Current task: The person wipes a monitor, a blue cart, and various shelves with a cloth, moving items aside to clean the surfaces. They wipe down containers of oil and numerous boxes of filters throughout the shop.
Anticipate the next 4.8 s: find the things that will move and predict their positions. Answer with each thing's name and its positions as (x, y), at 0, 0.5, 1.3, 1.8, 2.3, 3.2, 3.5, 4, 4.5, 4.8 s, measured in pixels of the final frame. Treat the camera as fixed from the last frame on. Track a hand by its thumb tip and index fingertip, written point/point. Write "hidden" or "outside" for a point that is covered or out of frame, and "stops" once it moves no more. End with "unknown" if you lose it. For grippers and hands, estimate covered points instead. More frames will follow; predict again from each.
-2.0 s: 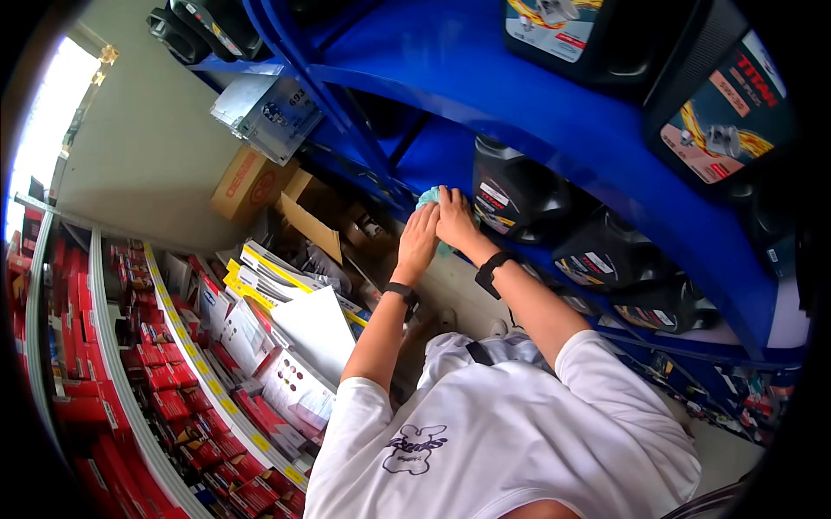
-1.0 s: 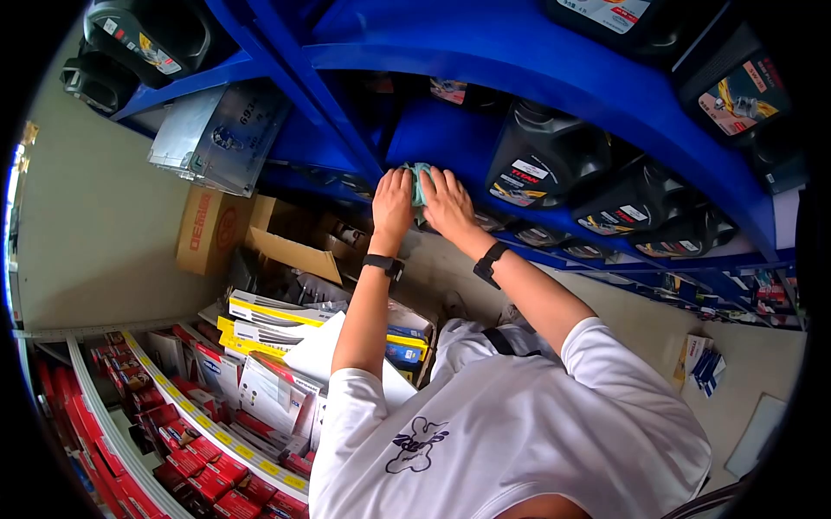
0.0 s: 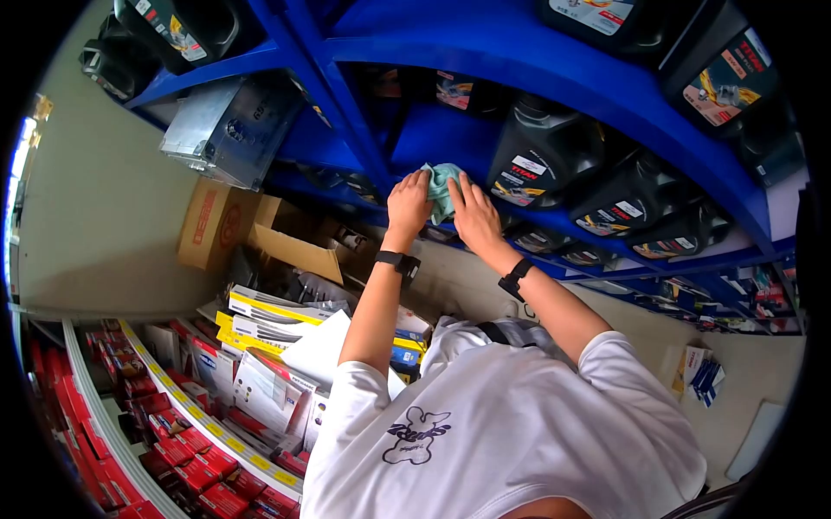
light green cloth: (441, 186) (426, 176) (431, 179) (389, 173) (359, 155) (388, 190) (389, 226) (383, 331) (359, 459) (339, 491)
left hand: (428, 198)/(428, 169) (412, 197)/(413, 170) (425, 191)/(425, 173) (389, 202)/(388, 187) (357, 177)/(343, 152) (386, 215)/(379, 196) (393, 245)/(385, 228) (407, 347)/(392, 337) (385, 456)/(368, 460) (367, 485)/(348, 494)
right hand: (456, 214)/(452, 179) (431, 195)/(431, 163) (442, 200)/(437, 168) (413, 194)/(396, 177) (379, 172)/(355, 163) (403, 201)/(381, 190) (411, 231)/(384, 213) (409, 321)/(380, 328) (381, 435)/(357, 456) (366, 468)/(342, 491)

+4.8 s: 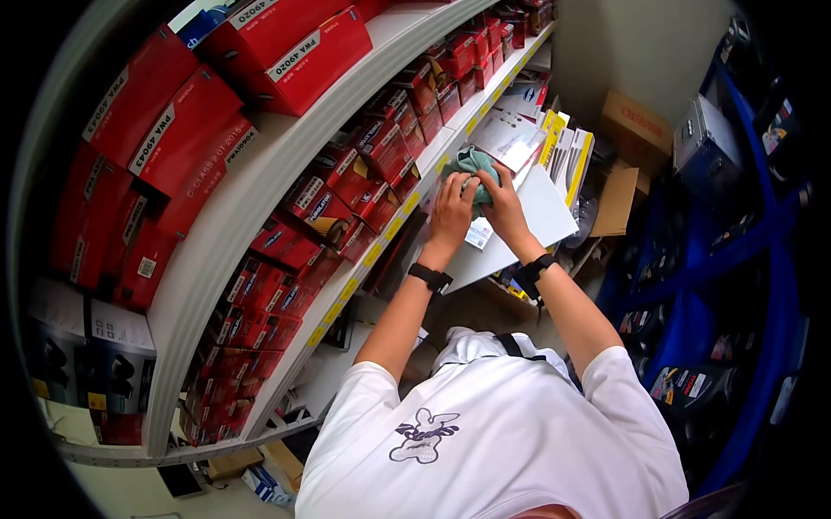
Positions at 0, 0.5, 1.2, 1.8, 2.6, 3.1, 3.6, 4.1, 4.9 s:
light green cloth: (473, 170) (445, 139) (467, 115) (465, 115) (440, 148) (419, 192) (388, 241) (328, 293) (331, 293)
left hand: (467, 199)/(475, 177) (453, 176)/(447, 149) (473, 144)/(469, 116) (471, 144)/(465, 119) (449, 173)/(449, 158) (430, 222)/(431, 204) (393, 280)/(393, 259) (347, 324)/(332, 306) (350, 318)/(327, 300)
right hand: (484, 205)/(478, 173) (449, 170)/(442, 141) (479, 132)/(466, 111) (476, 141)/(460, 111) (447, 172)/(443, 149) (425, 218)/(422, 189) (404, 267)/(386, 244) (358, 308)/(323, 298) (351, 305)/(323, 293)

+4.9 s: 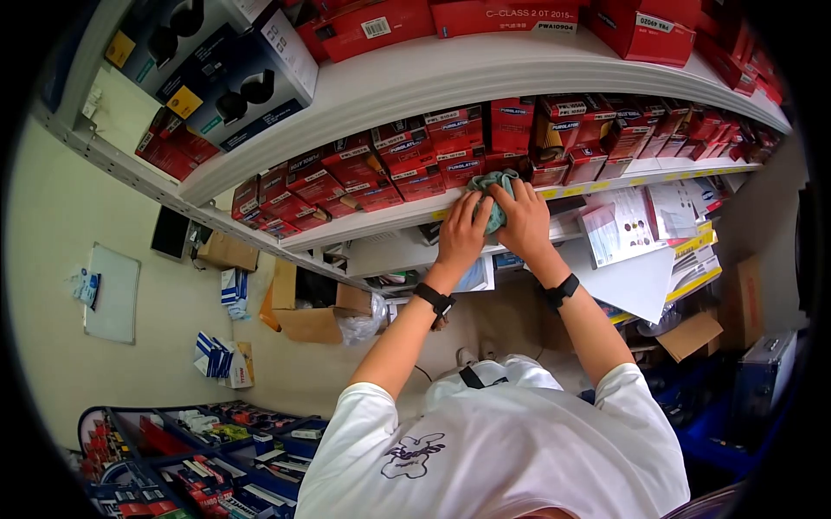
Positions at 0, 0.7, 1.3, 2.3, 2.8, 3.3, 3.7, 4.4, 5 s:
light green cloth: (495, 193) (479, 196) (399, 214) (294, 243) (299, 242) (335, 232) (379, 223) (465, 204) (461, 194)
left hand: (485, 225)/(488, 195) (474, 229)/(472, 199) (404, 242)/(392, 217) (304, 268)/(286, 249) (308, 266)/(292, 246) (343, 258)/(328, 232) (385, 249)/(372, 222) (459, 229)/(459, 199) (461, 217)/(454, 186)
right hand: (501, 216)/(492, 187) (479, 215)/(474, 191) (399, 231)/(389, 209) (300, 261)/(284, 242) (306, 262)/(292, 239) (342, 256)/(328, 227) (385, 246)/(372, 218) (469, 225)/(460, 195) (467, 210)/(459, 184)

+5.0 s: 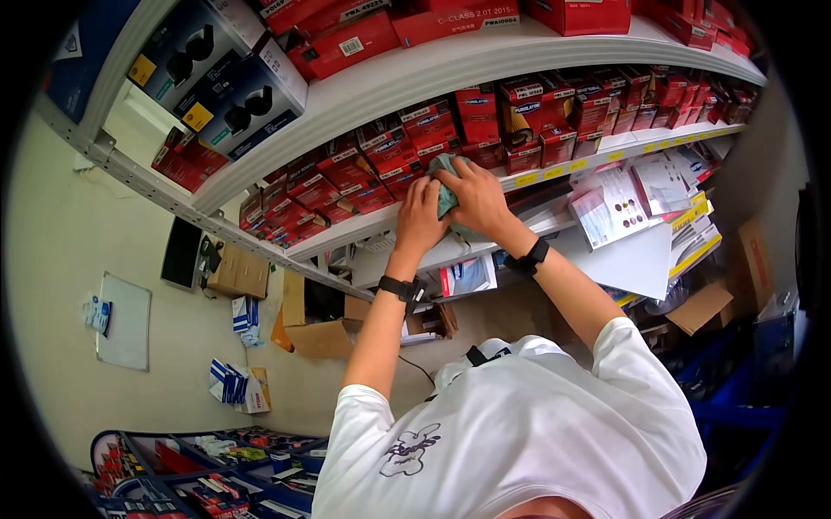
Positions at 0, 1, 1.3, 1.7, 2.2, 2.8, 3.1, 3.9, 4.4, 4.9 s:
light green cloth: (444, 186) (399, 196) (402, 209) (371, 221) (375, 220) (465, 185) (476, 182) (495, 194) (523, 184) (520, 187)
left hand: (448, 208)/(436, 179) (408, 219)/(392, 187) (402, 230)/(391, 198) (375, 236)/(361, 206) (379, 236)/(368, 208) (453, 208)/(458, 177) (477, 198)/(471, 165) (485, 214)/(495, 184) (512, 192)/(509, 158) (510, 178)/(512, 151)
right hand: (451, 199)/(440, 175) (409, 214)/(392, 184) (410, 221)/(395, 193) (379, 233)/(362, 203) (384, 233)/(369, 203) (472, 201)/(462, 166) (481, 195)/(480, 166) (505, 214)/(500, 180) (542, 200)/(532, 174) (531, 202)/(521, 177)

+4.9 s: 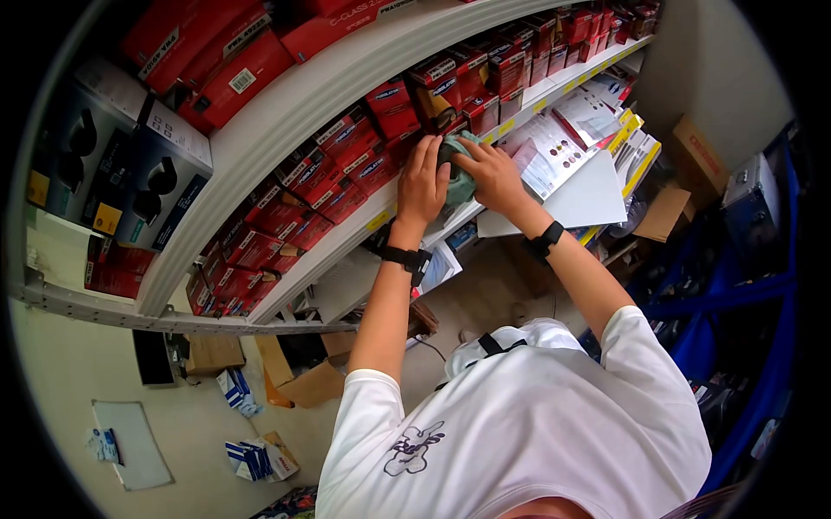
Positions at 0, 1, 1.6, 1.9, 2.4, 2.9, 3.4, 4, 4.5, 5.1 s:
light green cloth: (458, 169) (493, 162) (495, 166) (519, 144) (516, 139) (505, 157) (492, 156) (463, 149) (456, 193) (459, 227)
left hand: (447, 164)/(439, 136) (492, 125)/(479, 103) (489, 121)/(482, 104) (506, 120)/(503, 99) (504, 114)/(500, 103) (496, 136)/(497, 123) (448, 150)/(426, 127) (442, 161)/(429, 126) (431, 192)/(428, 160) (441, 234)/(445, 213)
right hand: (474, 180)/(456, 158) (505, 160)/(487, 138) (511, 164)/(492, 148) (529, 148)/(515, 126) (528, 143)/(514, 123) (520, 156)/(506, 139) (510, 160)/(494, 137) (478, 162)/(455, 144) (476, 198)/(454, 186) (478, 228)/(459, 215)

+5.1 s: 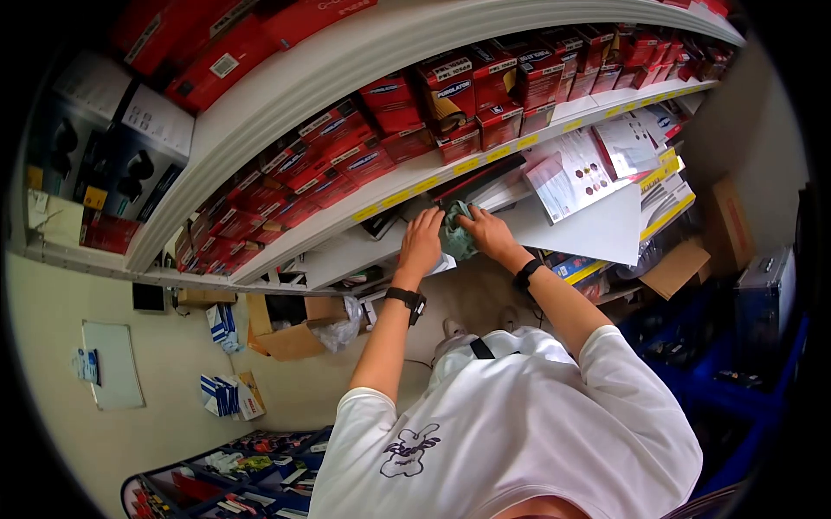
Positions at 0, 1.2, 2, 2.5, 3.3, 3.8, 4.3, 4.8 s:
light green cloth: (456, 231) (571, 174) (565, 170) (571, 179) (570, 187) (615, 204) (663, 219) (649, 183)
left hand: (434, 235)/(442, 215) (537, 221)/(542, 198) (551, 228)/(544, 189) (549, 225)/(544, 186) (548, 223)/(542, 190) (549, 222)/(543, 184) (555, 223)/(562, 197) (600, 222)/(606, 206)
right hand: (475, 236)/(459, 219) (586, 192)/(586, 161) (565, 194)/(561, 166) (579, 197)/(577, 175) (573, 203)/(570, 192) (621, 220)/(620, 208) (659, 234)/(667, 219) (649, 200)/(654, 183)

